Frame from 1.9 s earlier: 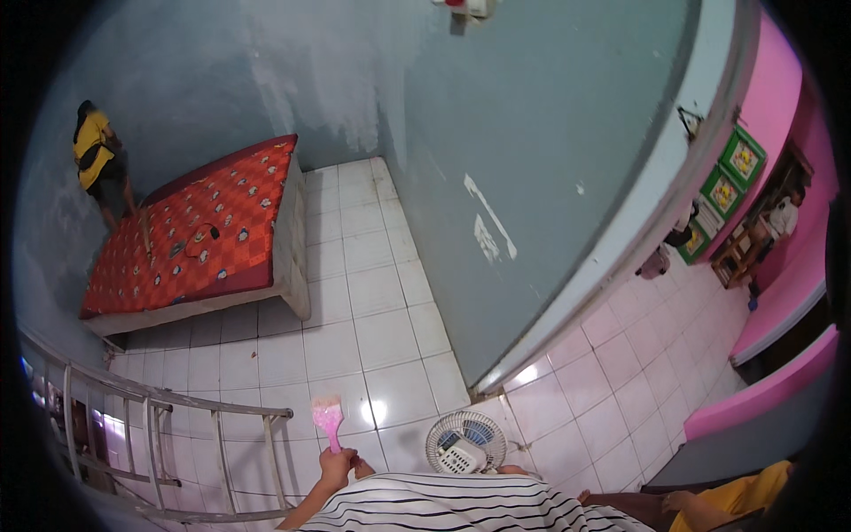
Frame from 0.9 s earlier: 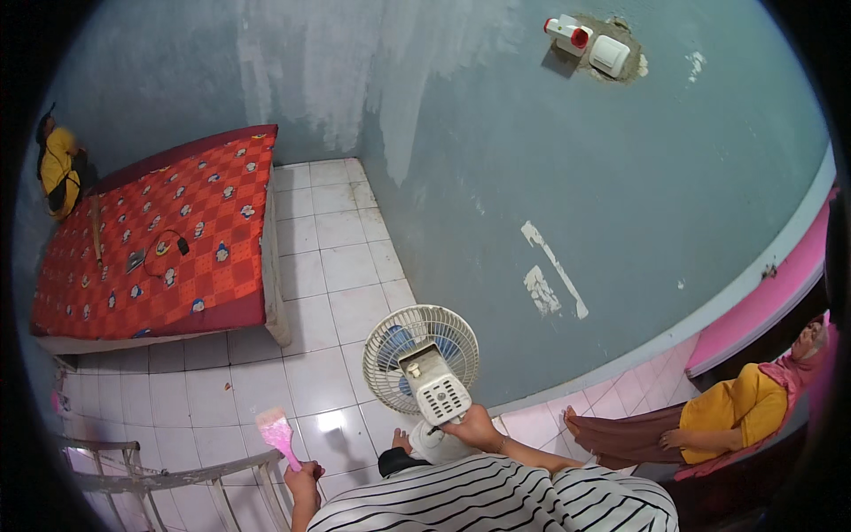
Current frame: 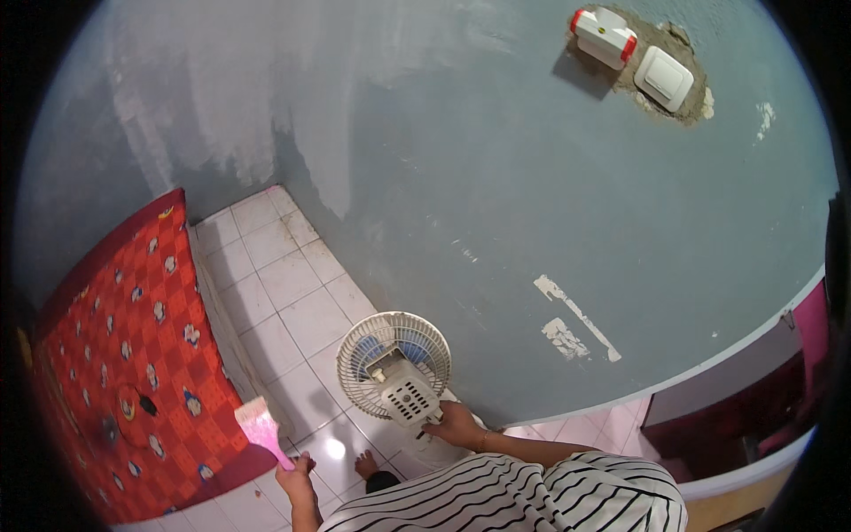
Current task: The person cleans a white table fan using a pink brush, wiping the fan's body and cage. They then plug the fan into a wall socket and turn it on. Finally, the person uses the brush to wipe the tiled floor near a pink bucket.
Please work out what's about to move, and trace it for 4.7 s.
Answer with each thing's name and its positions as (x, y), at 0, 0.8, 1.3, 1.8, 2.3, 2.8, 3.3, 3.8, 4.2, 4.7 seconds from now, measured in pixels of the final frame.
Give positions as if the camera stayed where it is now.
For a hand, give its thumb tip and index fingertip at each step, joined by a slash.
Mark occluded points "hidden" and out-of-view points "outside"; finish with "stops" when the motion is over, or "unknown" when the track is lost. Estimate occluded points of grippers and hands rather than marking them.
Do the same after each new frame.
pink paint brush: (262, 430) (240, 367) (218, 400) (240, 382) (261, 358) (333, 384) (339, 366) (344, 349) (349, 332) (256, 227)
white table fan: (399, 379) (416, 360) (396, 345) (397, 370) (378, 379) (373, 355) (412, 306) (414, 273) (459, 266) (472, 347)
fan power plug with cord: hidden hidden hidden (478, 455) (478, 455) (478, 455) (434, 446) (432, 441) (369, 394) (267, 294)
left hand: (304, 454)/(298, 463) (293, 398)/(289, 403) (276, 422)/(278, 428) (289, 387)/(293, 382) (264, 390)/(281, 343) (343, 387)/(354, 387) (361, 319)/(384, 314) (387, 388)/(394, 397) (377, 335)/(393, 329) (280, 244)/(281, 256)
right hand: (426, 429)/(430, 416) (448, 406)/(438, 375) (432, 386)/(429, 368) (391, 320)/(382, 300) (383, 321)/(371, 307) (401, 268)/(400, 271) (410, 291)/(407, 280) (410, 287)/(407, 268) (457, 348)/(446, 293) (486, 377)/(471, 335)

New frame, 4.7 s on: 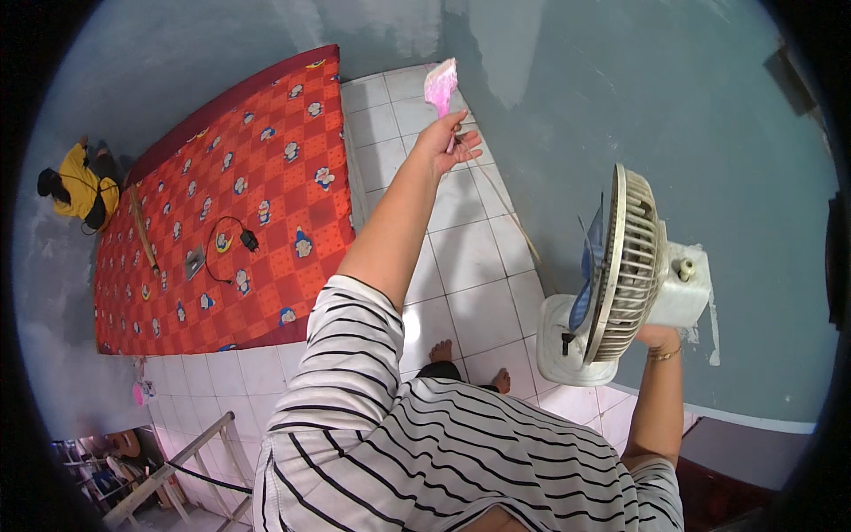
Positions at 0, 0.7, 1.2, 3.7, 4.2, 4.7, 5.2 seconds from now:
pink paint brush: (440, 88) (362, 59) (242, 36) hidden hidden hidden (612, 243)
white table fan: (625, 282) (608, 348) (608, 405) (505, 283) (503, 291) (516, 294) (516, 294)
fan power plug with cord: (463, 149) (448, 172) (384, 199) hidden hidden (526, 159) (598, 207)
left hand: (464, 112)/(460, 123) (390, 56)/(386, 68) (295, 29)/(289, 46) unknown
right hand: (627, 317)/(627, 270) (591, 364)/(596, 333) (597, 370)/(594, 350) (497, 310)/(493, 303) (495, 305)/(493, 298) (532, 298)/(531, 298) (604, 209)/(580, 207)

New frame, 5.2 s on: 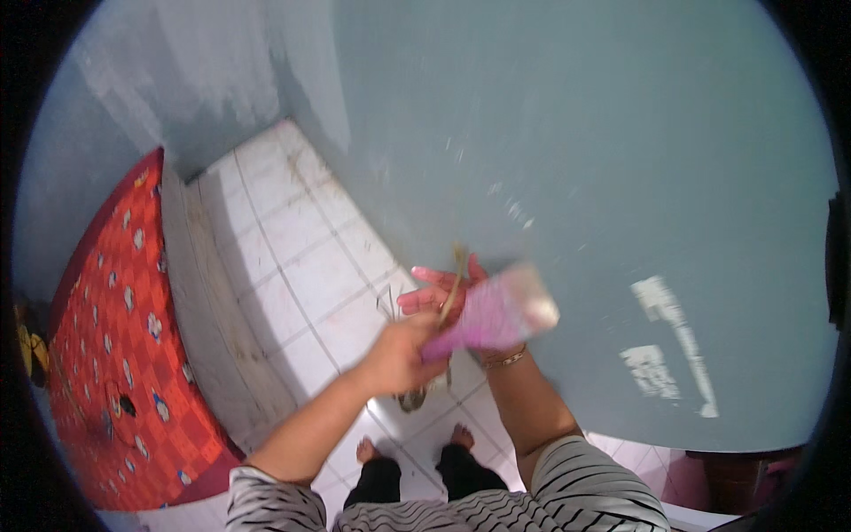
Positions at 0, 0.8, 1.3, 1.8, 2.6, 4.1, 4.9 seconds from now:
pink paint brush: (495, 314) (253, 358) (183, 417) (336, 407) (368, 410) (424, 409) (434, 404)
fan power plug with cord: (460, 257) (623, 152) (445, 381) (431, 395) (428, 449) (478, 401) (488, 396)
left hand: (442, 355)/(451, 336) (272, 423)/(275, 411) (216, 454)/(219, 458) (354, 441)/(352, 445) (431, 457)/(426, 445) unknown
right hand: (467, 260)/(426, 272) (623, 178)/(623, 207) (453, 386)/(463, 389) (429, 403)/(435, 404) (424, 480)/(427, 468) (473, 434)/(477, 425) (475, 435)/(480, 428)

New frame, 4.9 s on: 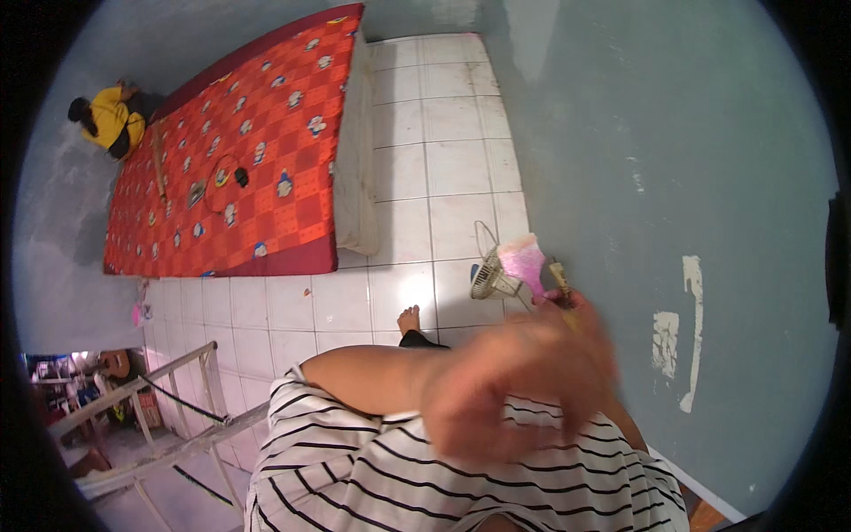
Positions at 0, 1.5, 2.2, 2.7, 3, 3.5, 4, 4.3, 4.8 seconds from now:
pink paint brush: (524, 262) (473, 214) (383, 172) (355, 120) (368, 99) (351, 118) (341, 139) (345, 157) (297, 72)
white table fan: (492, 277) (492, 277) (492, 277) (492, 277) (492, 277) (492, 277) (492, 277) (491, 278) (477, 284)
wooden stool: hidden (550, 506) (541, 484) (523, 472) (513, 455) (521, 460) stops
fan power plug with cord: (560, 275) (492, 252) (406, 195) (380, 141) (392, 120) (374, 137) (360, 158) (364, 175) (324, 87)
left hand: (543, 416)/(564, 412) (457, 259)/(451, 254) (386, 201)/(383, 203) (359, 149)/(357, 148) (371, 131)/(368, 130) (353, 149)/(351, 145) (339, 170)/(339, 166) (343, 186)/(342, 183) (293, 106)/(297, 104)
right hand: (537, 299)/(542, 297) (489, 358)/(496, 352) (525, 529)/(522, 515) (507, 511)/(512, 497) (493, 490)/(496, 471) (438, 411)/(429, 410) (512, 285)/(517, 316) (510, 279)/(522, 298) (497, 272)/(516, 278)

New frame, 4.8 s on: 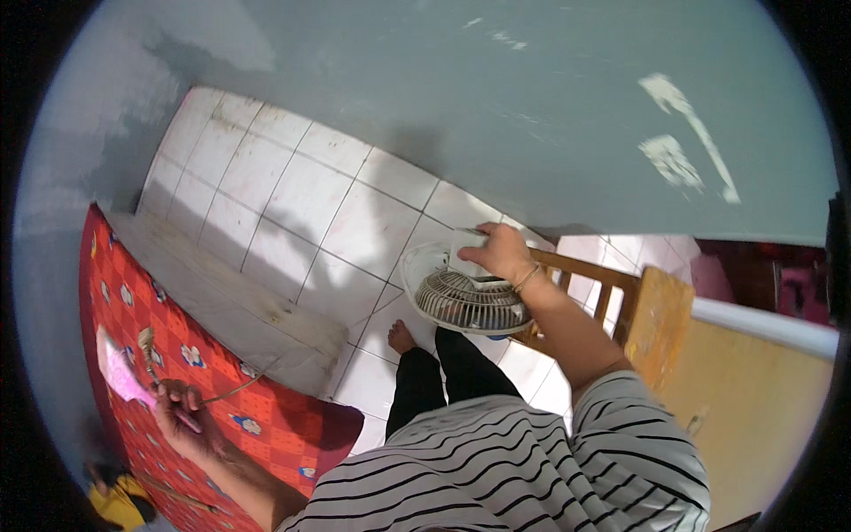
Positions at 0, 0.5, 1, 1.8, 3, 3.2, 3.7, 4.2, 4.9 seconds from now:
pink paint brush: (120, 371) hidden hidden hidden hidden (346, 466) (591, 274) (582, 283) (391, 267)
white table fan: (465, 286) (735, 430) (710, 386) (654, 361) (654, 361) (654, 361) (654, 361) (654, 361) (577, 337)
wooden stool: (625, 317) (625, 317) (625, 317) (625, 317) (625, 317) (625, 317) (625, 315) (624, 312) (494, 280)
fan power plug with cord: (146, 340) (48, 372) (80, 451) outside outside (428, 403) hidden hidden hidden
left hand: (159, 396)/(158, 388) (64, 421)/(72, 422) unknown
right hand: (466, 256)/(481, 234) (767, 358)/(760, 319) (732, 348)/(736, 330) (738, 330)/(717, 323) unknown

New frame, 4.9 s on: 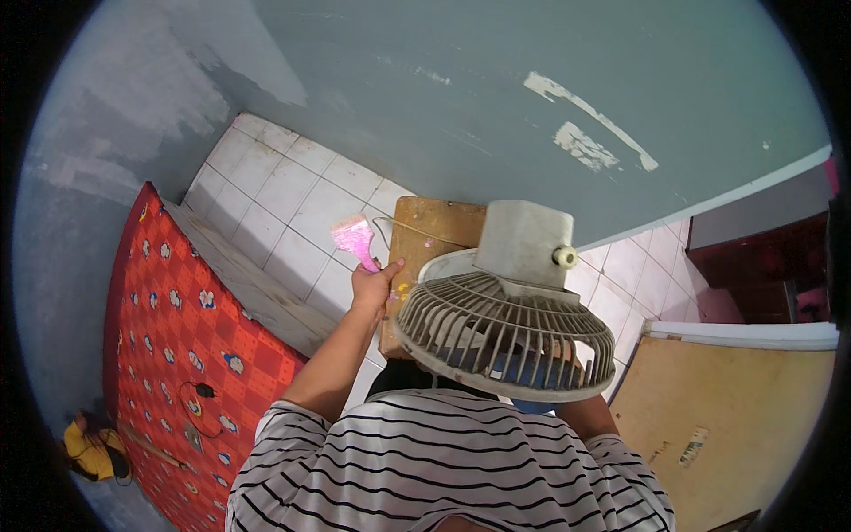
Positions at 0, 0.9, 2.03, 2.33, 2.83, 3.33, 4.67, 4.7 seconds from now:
pink paint brush: (355, 238) (273, 200) (84, 64) hidden hidden outside (97, 294) (97, 297)
white table fan: (508, 311) (380, 233) (316, 211) stops
wooden stool: (432, 255) (357, 207) (375, 234) stops
left hand: (401, 262)/(384, 265) (304, 212)/(298, 219) (119, 58)/(115, 63) unknown

